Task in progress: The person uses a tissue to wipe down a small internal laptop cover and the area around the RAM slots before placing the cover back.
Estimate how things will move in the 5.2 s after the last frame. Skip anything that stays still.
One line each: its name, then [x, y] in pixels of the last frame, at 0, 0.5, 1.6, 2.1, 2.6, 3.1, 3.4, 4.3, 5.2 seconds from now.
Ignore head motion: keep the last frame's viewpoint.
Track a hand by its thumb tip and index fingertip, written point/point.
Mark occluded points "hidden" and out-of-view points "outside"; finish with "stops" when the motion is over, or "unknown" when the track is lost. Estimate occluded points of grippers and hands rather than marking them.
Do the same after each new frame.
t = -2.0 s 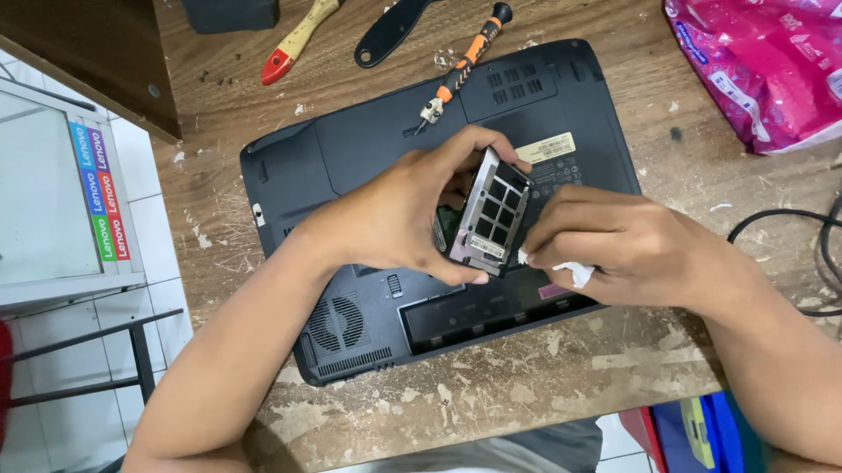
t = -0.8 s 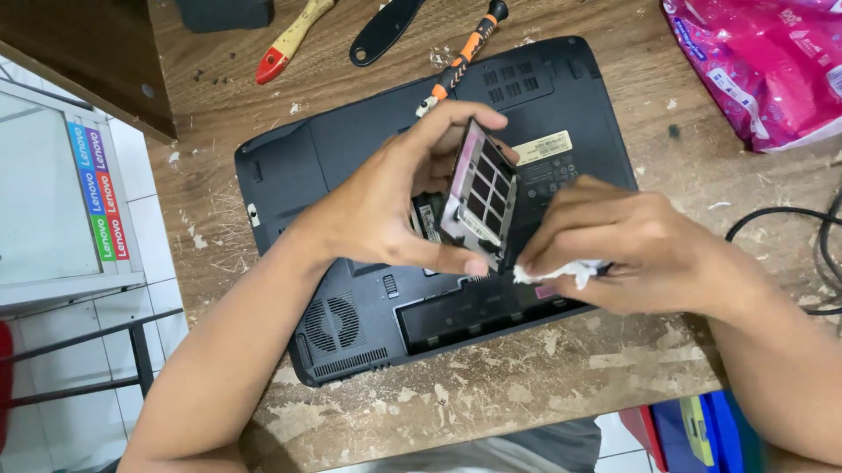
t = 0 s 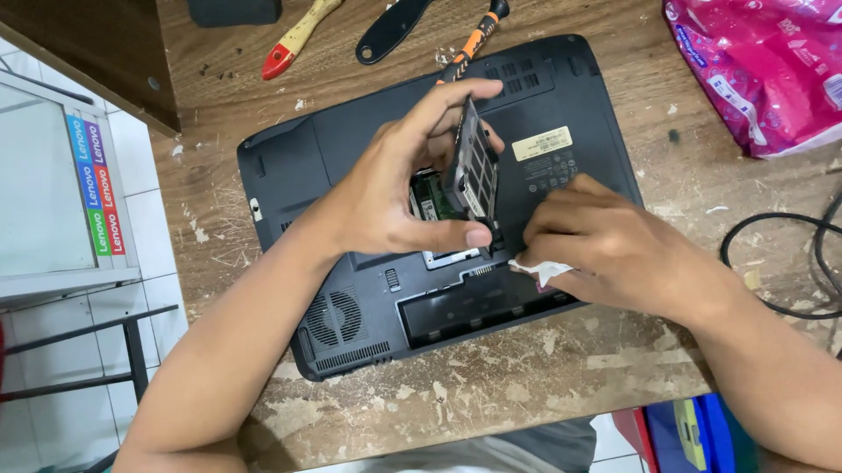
black vented laptop RAM cover: [475, 168] [476, 177] [493, 181] [497, 190] [492, 214] [494, 213] [495, 226] [502, 246] [516, 167]
crumpled white tissue: [542, 271] [517, 274] [613, 152] [542, 196] [520, 217] [532, 200] [530, 202] [582, 233] [633, 141]
left hand: [492, 236]/[498, 89] [490, 246]/[505, 104] [493, 251]/[512, 125] [489, 267]/[513, 137] [489, 286]/[526, 153] [488, 284]/[524, 149] [483, 294]/[529, 146] [474, 306]/[540, 178] [495, 197]/[511, 79]
right hand: [523, 280]/[534, 268] [506, 261]/[502, 259] [629, 158]/[584, 128] [565, 198]/[554, 189] [527, 220]/[513, 203] [538, 194]/[525, 174] [545, 188]/[526, 172] [580, 215]/[570, 212] [639, 108]/[638, 95]

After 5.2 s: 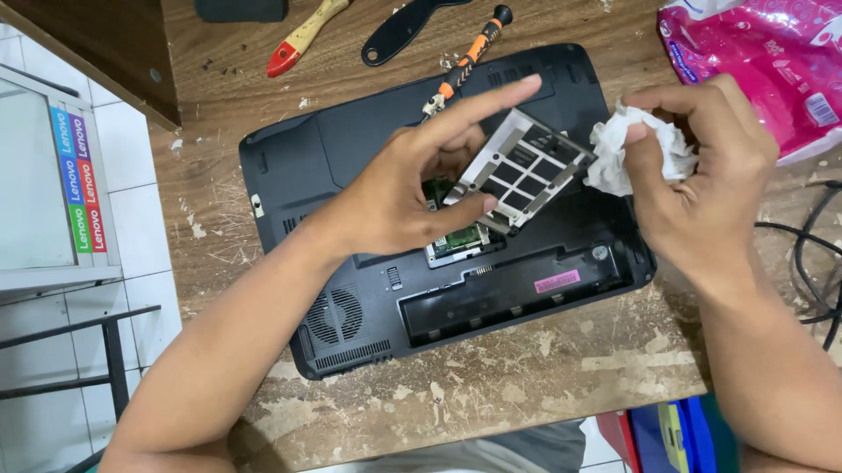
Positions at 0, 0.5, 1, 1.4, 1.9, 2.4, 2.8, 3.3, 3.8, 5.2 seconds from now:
black vented laptop RAM cover: [522, 171] [515, 181] [513, 208] [510, 206] [509, 208] [508, 204] [509, 205] [514, 209] [513, 211] [517, 197]
crumpled white tissue: [631, 150] [633, 144] [625, 152] [617, 164] [593, 184] [595, 180] [572, 205] [558, 251] [557, 236] [517, 231]
left hand: [500, 200]/[522, 85] [477, 184]/[482, 180] [474, 216]/[493, 200] [484, 257]/[515, 173] [484, 258]/[521, 171] [479, 244]/[521, 161] [484, 251]/[518, 153] [491, 260]/[515, 160] [489, 262]/[515, 164] [501, 285]/[532, 133]
right hand: [638, 118]/[637, 106] [630, 110]/[644, 98] [617, 124]/[633, 108] [610, 137]/[621, 122] [580, 163]/[579, 153] [594, 161]/[581, 154] [561, 196]/[556, 187] [547, 265]/[536, 252] [543, 237]/[538, 230] [500, 229]/[503, 220]

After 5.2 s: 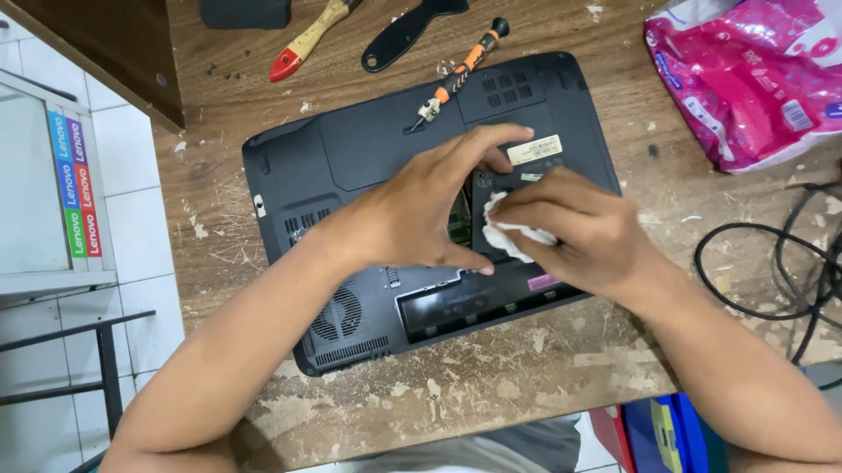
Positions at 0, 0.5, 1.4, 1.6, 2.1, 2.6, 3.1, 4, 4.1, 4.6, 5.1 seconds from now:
black vented laptop RAM cover: [510, 197] [500, 113] [420, 28] [421, 25] [421, 18] [425, 19] [424, 27] [423, 27] [423, 24] [421, 27] [451, 48]
crumpled white tissue: [510, 230] [606, 148] [526, 208] [525, 227] [580, 154] [505, 202] [533, 130] [557, 139] [546, 117] [582, 140] [615, 124]
left hand: [495, 283]/[524, 136] [491, 179]/[455, 55] [434, 89]/[361, 17] [431, 90]/[360, 15] [435, 86]/[364, 7] [438, 86]/[366, 8] [437, 89]/[367, 12] [437, 90]/[360, 9] [438, 89]/[361, 9] [437, 92]/[360, 12] [455, 113]/[391, 25]
right hand: [495, 228]/[497, 219] [585, 131]/[593, 127] [515, 200]/[518, 203] [513, 236]/[513, 228] [588, 152]/[586, 153] [513, 213]/[491, 194] [540, 142]/[518, 125] [556, 120]/[536, 123] [540, 99]/[529, 98] [570, 126]/[556, 121] [622, 93]/[602, 98]

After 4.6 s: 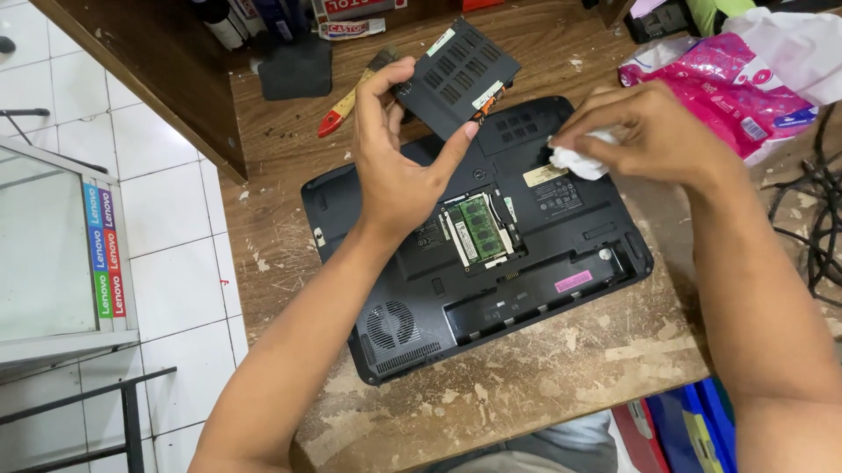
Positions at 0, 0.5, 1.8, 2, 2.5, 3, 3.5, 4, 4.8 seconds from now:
black vented laptop RAM cover: [457, 79] [483, 90] [507, 95] [508, 96] [504, 98] [500, 98] [488, 103] [490, 105] [501, 121]
crumpled white tissue: [583, 156] [611, 139] [651, 216] [629, 179] [622, 262] [611, 265] [608, 282] [555, 208] [625, 129]
left hand: [469, 124]/[412, 72] [483, 140]/[434, 79] [489, 143]/[447, 85] [489, 144]/[446, 86] [488, 142]/[450, 86] [491, 142]/[453, 92] [489, 140]/[449, 95] [495, 142]/[451, 95] [505, 159]/[470, 98]
right hand: [571, 146]/[558, 143] [610, 117]/[594, 122] [625, 208]/[624, 209] [600, 169]/[594, 171] [611, 263]/[599, 267] [648, 277]/[627, 275] [647, 281]/[614, 287] [574, 214]/[560, 214] [659, 130]/[642, 120]

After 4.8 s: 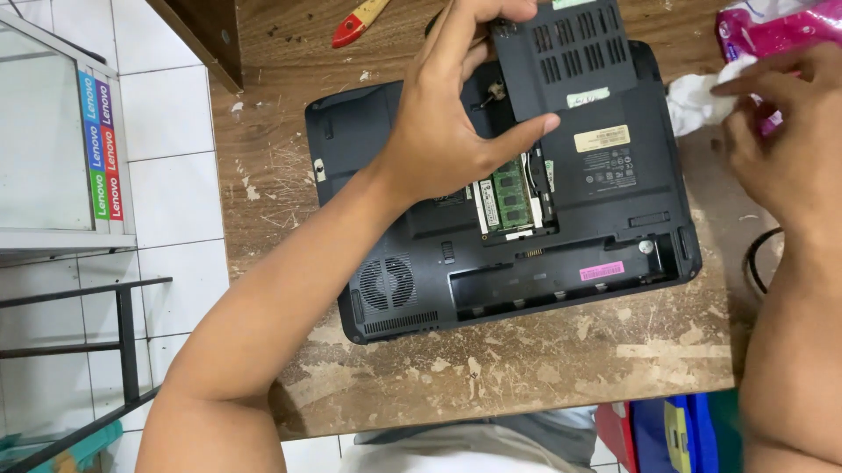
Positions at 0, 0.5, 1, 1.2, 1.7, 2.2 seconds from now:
black vented laptop RAM cover: [566, 58] [605, 139] [657, 86] [700, 63] [685, 69] [683, 66]
crumpled white tissue: [704, 99] [734, 56] stops
left hand: [555, 114]/[528, 20] [568, 198]/[588, 86] [543, 144]/[565, 69] [503, 140]/[529, 119] [495, 151]/[516, 117] [485, 162]/[512, 104]
right hand: [743, 106]/[725, 89] [600, 213]/[642, 87] [652, 146]/[722, 30] [687, 101]/[763, 18] [681, 107]/[718, 57] [579, 208]/[598, 164]

